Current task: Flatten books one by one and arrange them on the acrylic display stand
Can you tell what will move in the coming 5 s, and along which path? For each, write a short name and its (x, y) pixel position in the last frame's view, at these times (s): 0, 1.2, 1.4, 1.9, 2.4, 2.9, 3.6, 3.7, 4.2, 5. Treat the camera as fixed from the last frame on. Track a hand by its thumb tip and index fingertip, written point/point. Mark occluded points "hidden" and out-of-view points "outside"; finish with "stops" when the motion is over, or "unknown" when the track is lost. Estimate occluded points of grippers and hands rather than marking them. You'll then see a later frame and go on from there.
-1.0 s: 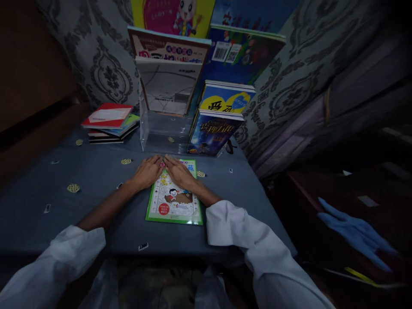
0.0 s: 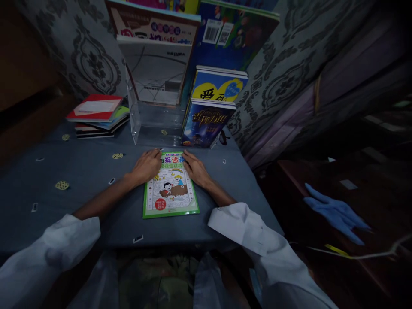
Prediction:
green children's picture book: (171, 183) (178, 181) (178, 181) (179, 181) (175, 185) (176, 194) (176, 194) (174, 195) (173, 194) (166, 179)
left hand: (160, 160)/(163, 154) (163, 165)/(161, 160) (163, 165)/(160, 159) (163, 165)/(162, 158) (159, 176)/(160, 170) (163, 174)/(162, 164) stops
right hand: (183, 162)/(179, 154) (170, 169)/(163, 159) (181, 171)/(178, 162) (207, 177)/(202, 168) (177, 164)/(173, 154) (161, 158)/(150, 153) (189, 171)/(184, 161) (190, 173)/(187, 163) (185, 235)/(185, 200) (198, 178)/(189, 175)

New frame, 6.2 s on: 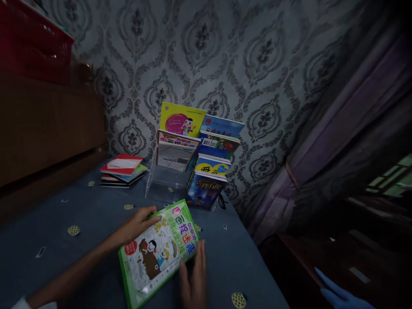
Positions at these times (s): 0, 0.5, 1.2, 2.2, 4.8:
green children's picture book: (158, 249) (171, 218) (176, 163) (175, 147) (176, 149)
left hand: (162, 216)/(152, 222) (146, 205)/(144, 214) (153, 160)/(152, 162) (158, 146)/(158, 145) (163, 144)/(168, 136)
right hand: (185, 262)/(200, 244) (196, 221)/(199, 213) (190, 178)/(188, 183) (190, 156)/(188, 147) (183, 153)/(195, 143)

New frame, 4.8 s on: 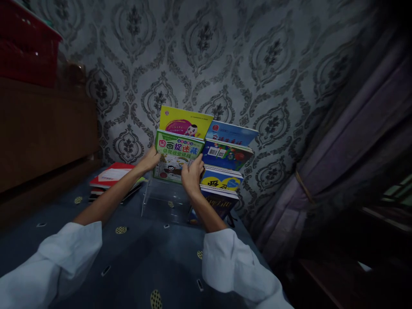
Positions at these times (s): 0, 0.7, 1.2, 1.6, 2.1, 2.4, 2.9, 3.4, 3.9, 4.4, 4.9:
left hand: (162, 153)/(167, 144) (164, 139)/(166, 141) unknown
right hand: (185, 164)/(199, 152) (186, 166)/(197, 153) (190, 172)/(194, 158) (184, 187)/(184, 174) (184, 189)/(189, 175) (182, 186)/(190, 172) (181, 185)/(189, 171) (179, 193)/(183, 178) (188, 275)/(173, 294) unknown

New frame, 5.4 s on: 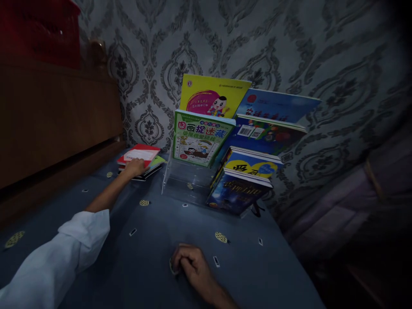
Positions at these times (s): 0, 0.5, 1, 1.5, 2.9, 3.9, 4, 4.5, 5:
red book with white text panel: (139, 155) (138, 156) (137, 160) (136, 161) (162, 251) (175, 255) (177, 252) stops
left hand: (149, 166)/(142, 165) (143, 165)/(140, 167) (142, 172)/(138, 169) (132, 172)/(139, 169) (160, 294)/(170, 273) (170, 221)/(171, 208) (170, 221)/(170, 208) (170, 221)/(170, 208) (179, 224)/(180, 211)
right hand: (180, 260)/(177, 274) (181, 264)/(177, 276) (182, 264)/(176, 277) (181, 262)/(176, 275) (180, 251)/(170, 249) (187, 235)/(180, 222) (187, 233)/(180, 221) (189, 231)/(186, 219) (190, 232)/(187, 219)

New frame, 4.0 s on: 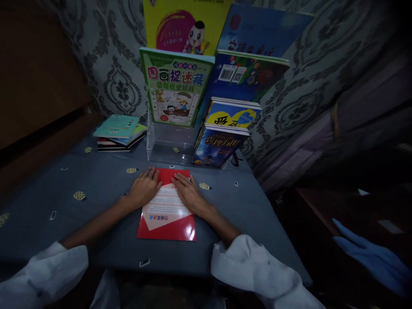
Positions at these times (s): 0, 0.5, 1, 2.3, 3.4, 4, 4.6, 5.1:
left hand: (160, 181)/(159, 171) (160, 181)/(158, 171) (169, 183)/(169, 172) (177, 182)/(180, 172) (184, 181)/(192, 178) (184, 183)/(192, 180) (156, 179)/(159, 171) (162, 183)/(165, 173)
right hand: (176, 188)/(169, 180) (178, 186)/(175, 177) (179, 187)/(175, 178) (188, 177)/(184, 169) (196, 169)/(191, 165) (190, 176)/(184, 170) (187, 180)/(183, 173) (192, 176)/(186, 167)

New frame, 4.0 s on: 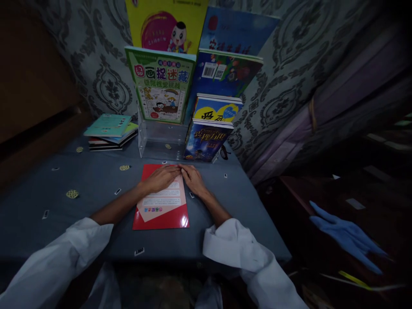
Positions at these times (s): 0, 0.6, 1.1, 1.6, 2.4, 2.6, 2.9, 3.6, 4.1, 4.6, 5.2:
red book with white text panel: (161, 195) (161, 194) (161, 195) (161, 195) (162, 193) (162, 192) (162, 187) stops
left hand: (176, 177)/(184, 173) (149, 174)/(152, 167) (155, 177)/(158, 168) (177, 179)/(182, 170) (179, 236)/(188, 198) (179, 231)/(188, 197) (178, 223)/(188, 193) (184, 177)/(185, 164) (181, 195)/(188, 184) (171, 207)/(181, 200) (145, 167)/(154, 163)
right hand: (181, 170)/(176, 165) (179, 173)/(175, 168) (183, 170)/(178, 162) (183, 168)/(178, 162) (183, 170)/(177, 164) (184, 170)/(177, 164) (184, 170)/(178, 163) (186, 164)/(181, 160) (183, 169)/(178, 163) (180, 173)/(177, 165) (159, 177)/(152, 173)

